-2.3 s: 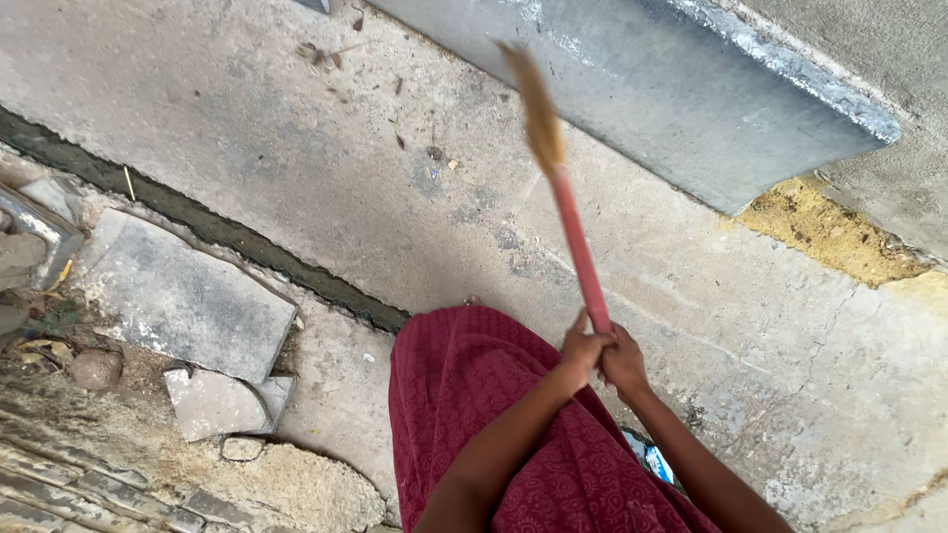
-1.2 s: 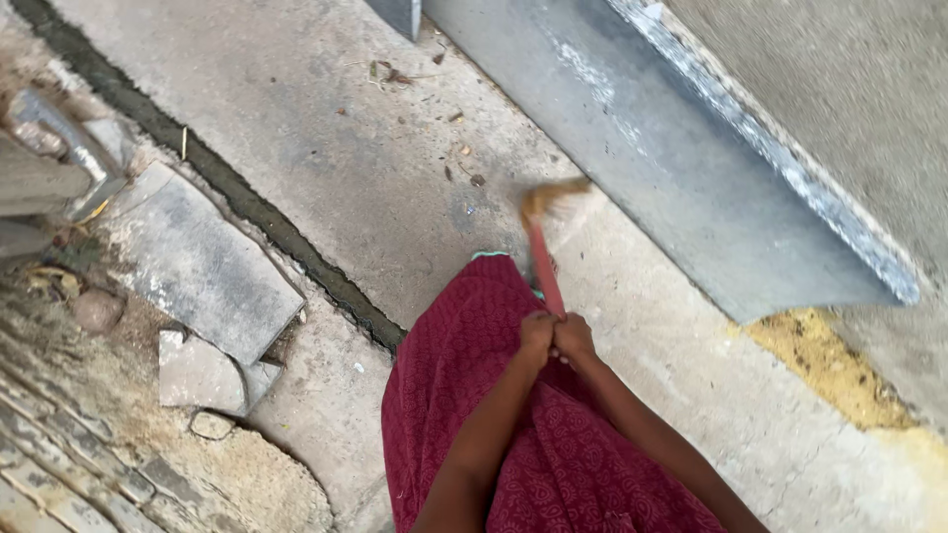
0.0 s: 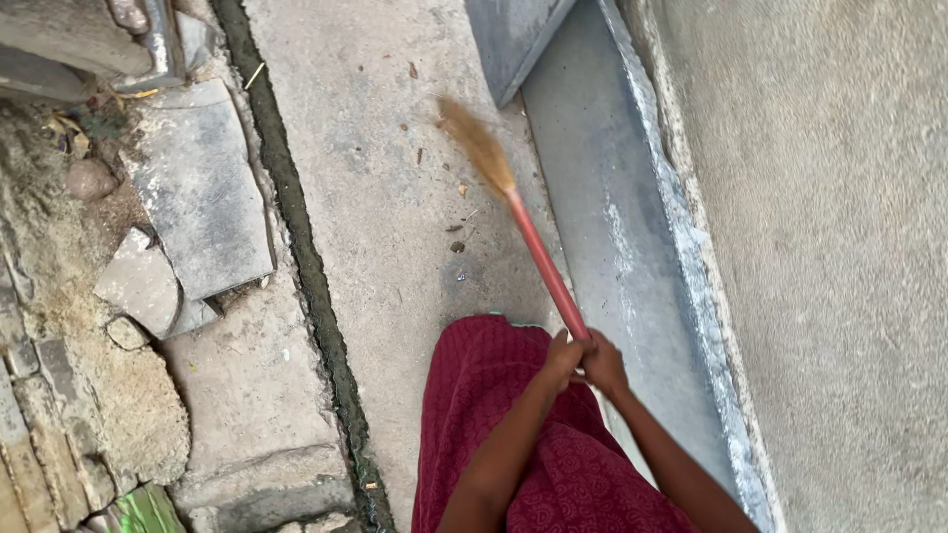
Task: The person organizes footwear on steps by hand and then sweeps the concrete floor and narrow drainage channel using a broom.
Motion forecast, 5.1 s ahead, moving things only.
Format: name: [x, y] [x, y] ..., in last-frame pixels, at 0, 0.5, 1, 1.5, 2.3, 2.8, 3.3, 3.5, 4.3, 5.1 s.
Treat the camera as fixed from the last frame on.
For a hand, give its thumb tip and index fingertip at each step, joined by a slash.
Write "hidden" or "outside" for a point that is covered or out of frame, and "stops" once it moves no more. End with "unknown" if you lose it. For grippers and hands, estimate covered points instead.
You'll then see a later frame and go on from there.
grass broom with pink handle: [523, 222] [505, 198] [405, 430] [508, 258] [456, 298] [398, 294] [427, 183] [454, 261] [503, 189] [449, 197]
left hand: [592, 342]/[569, 328] [574, 315]/[562, 304] [518, 419]/[528, 411] [586, 272]/[587, 276] [523, 287]/[529, 283] [510, 277]/[491, 289] [516, 229]/[495, 235] [567, 236]/[550, 245] [624, 177]/[601, 184] [521, 169]/[524, 178]
right hand: [576, 341]/[577, 327] [552, 315]/[552, 306] [522, 433]/[524, 423] [585, 287]/[587, 290] [531, 291]/[533, 291] [512, 285]/[502, 280] [508, 241]/[507, 225] [568, 246]/[557, 242] [626, 182]/[611, 176] [516, 177]/[518, 187]

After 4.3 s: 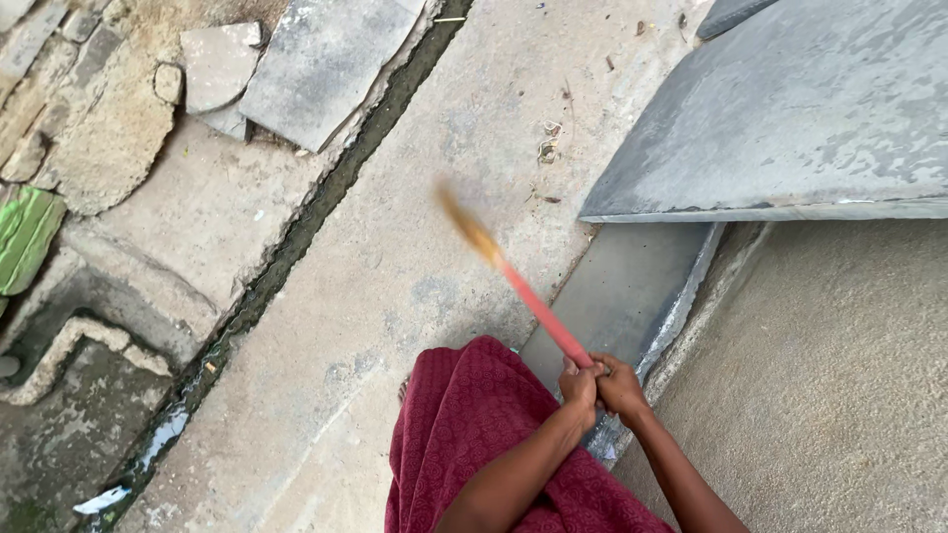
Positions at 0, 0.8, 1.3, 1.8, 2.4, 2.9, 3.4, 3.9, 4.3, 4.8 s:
grass broom with pink handle: [517, 281] [478, 247] [461, 115] [503, 103] [513, 47] outside outside [518, 98] outside [565, 17]
left hand: [599, 362]/[580, 348] [542, 283]/[538, 289] [512, 223]/[500, 211] [540, 161]/[540, 173] [560, 90]/[557, 103] [551, 12]/[538, 10] [581, 21]/[578, 31] [457, 104]/[444, 108] outside outside/[483, 3]
right hand: [596, 368]/[592, 352] [534, 285]/[528, 291] [500, 223]/[510, 215] [531, 168]/[533, 174] [556, 92]/[555, 99] [543, 12]/[548, 14] [574, 15]/[581, 20] [455, 88]/[448, 87] outside outside

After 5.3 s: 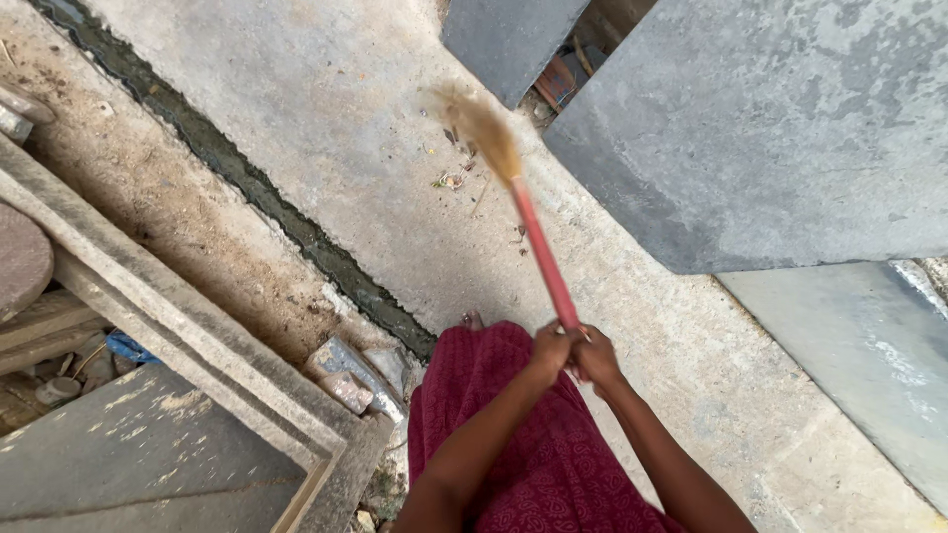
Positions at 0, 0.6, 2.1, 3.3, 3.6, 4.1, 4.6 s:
grass broom with pink handle: [529, 216] [475, 241] [516, 70] [495, 59] [517, 175] outside [394, 9]
left hand: [582, 332]/[578, 332] [506, 317]/[507, 328] [597, 118]/[600, 120] [635, 87]/[612, 99] [581, 119]/[596, 126] [567, 42]/[546, 51] [470, 12]/[475, 25]
right hand: [576, 341]/[571, 336] [498, 326]/[493, 323] [594, 130]/[590, 139] [636, 107]/[634, 112] [588, 136]/[602, 139] [569, 65]/[567, 73] [463, 30]/[471, 38]

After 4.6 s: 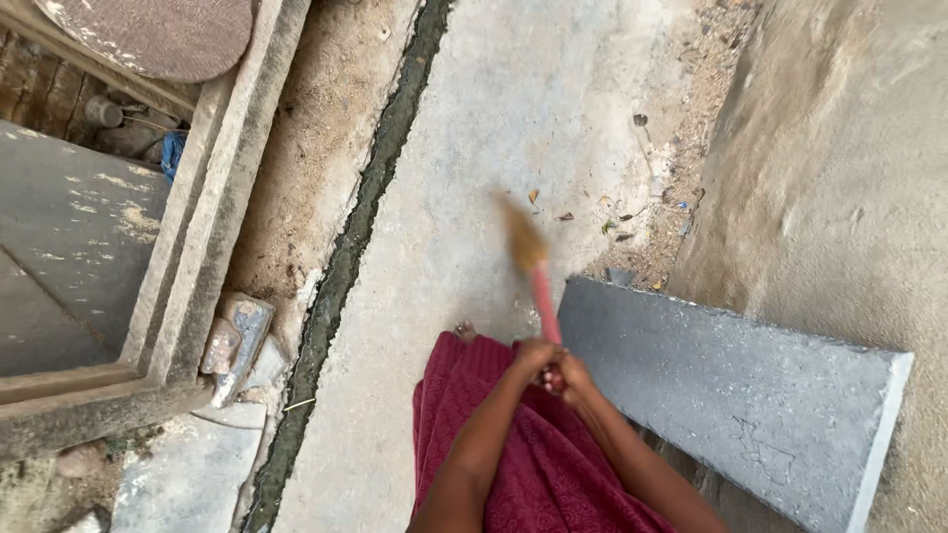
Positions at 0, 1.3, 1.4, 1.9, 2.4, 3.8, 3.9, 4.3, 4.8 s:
grass broom with pink handle: [539, 286] [637, 239] [622, 231] [701, 182] [685, 133] [643, 167] [651, 152] [638, 130] [643, 59]
left hand: [565, 350]/[558, 359] [666, 313]/[660, 323] [668, 321]/[659, 329] [722, 262]/[713, 269] [715, 222]/[709, 234] [701, 260]/[689, 269] [710, 255]/[702, 265] [706, 200]/[697, 210] [704, 103]/[705, 121]
right hand: [550, 349]/[546, 360] [650, 315]/[643, 320] [658, 324]/[651, 323] [704, 261]/[706, 265] [711, 226]/[715, 212] [693, 262]/[697, 246] [703, 255]/[707, 238] [697, 202]/[696, 190] [696, 108]/[692, 114]

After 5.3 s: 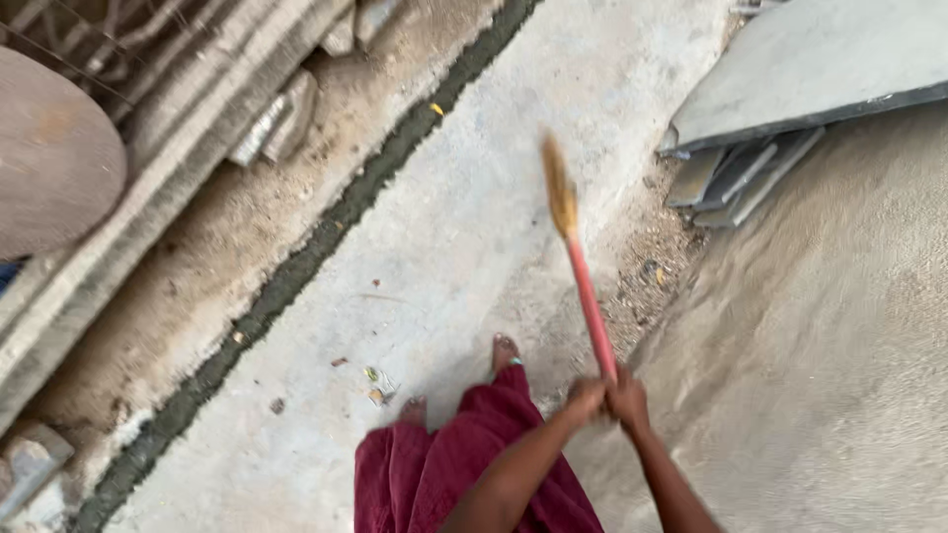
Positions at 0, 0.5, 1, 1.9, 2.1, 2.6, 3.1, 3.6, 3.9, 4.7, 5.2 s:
grass broom with pink handle: [581, 274] [495, 289] [444, 286] [293, 454] [299, 420] [342, 469] [342, 437] outside [273, 451] [175, 486] outside
left hand: [613, 386]/[610, 400] [607, 353]/[613, 372] [511, 322]/[521, 325] [390, 423]/[399, 419] [432, 423]/[437, 418] [426, 468]/[435, 463] [462, 453]/[469, 446] [418, 509]/[425, 505] [415, 442]/[415, 435] [278, 401]/[284, 398] [202, 422]/[208, 421]
right hand: [606, 381]/[607, 360] [602, 369]/[594, 350] [514, 333]/[514, 324] [394, 427]/[385, 416] [421, 444]/[406, 427] [422, 482]/[420, 470] [467, 473]/[457, 455] outside/[412, 527] [418, 471]/[402, 449] [284, 413]/[279, 416] [211, 431]/[201, 437]

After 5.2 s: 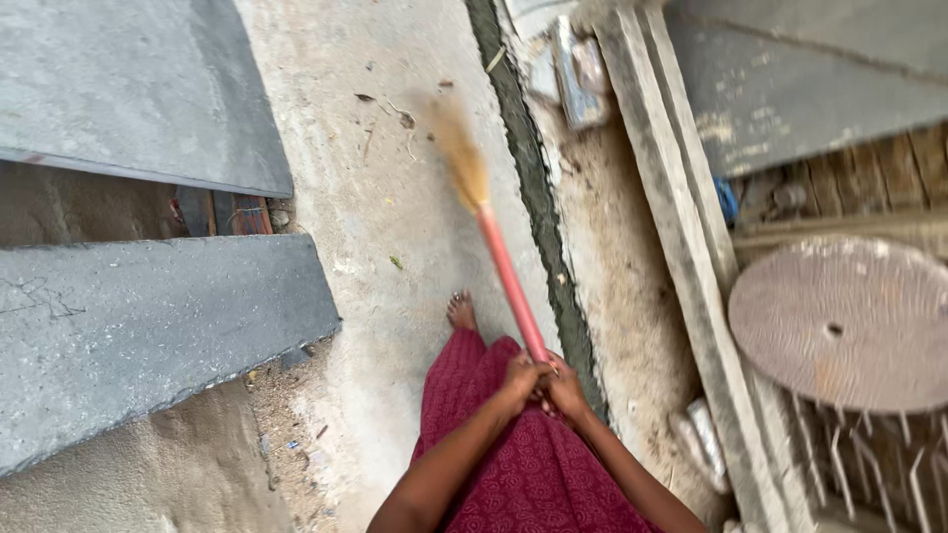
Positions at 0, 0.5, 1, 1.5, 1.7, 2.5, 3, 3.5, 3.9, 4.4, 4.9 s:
grass broom with pink handle: [493, 243] [446, 148] [479, 356] [423, 210] [424, 278] [408, 219] [366, 3] [430, 60] [379, 58] outside outside
left hand: [551, 366]/[547, 363] [525, 257]/[519, 252] [545, 286]/[559, 272] [546, 217]/[528, 227] [557, 209]/[554, 218] [527, 159]/[539, 162] [499, 35]/[482, 54] [523, 37]/[505, 51] [511, 42]/[495, 56] outside outside/[366, 3]
right hand: [543, 381]/[539, 352] [518, 267]/[513, 260] [577, 301]/[570, 298] [550, 232]/[536, 221] [569, 226]/[561, 229] [542, 172]/[531, 176] [498, 51]/[487, 51] [524, 53]/[521, 59] [509, 50]/[500, 51] outside [369, 0]/outside

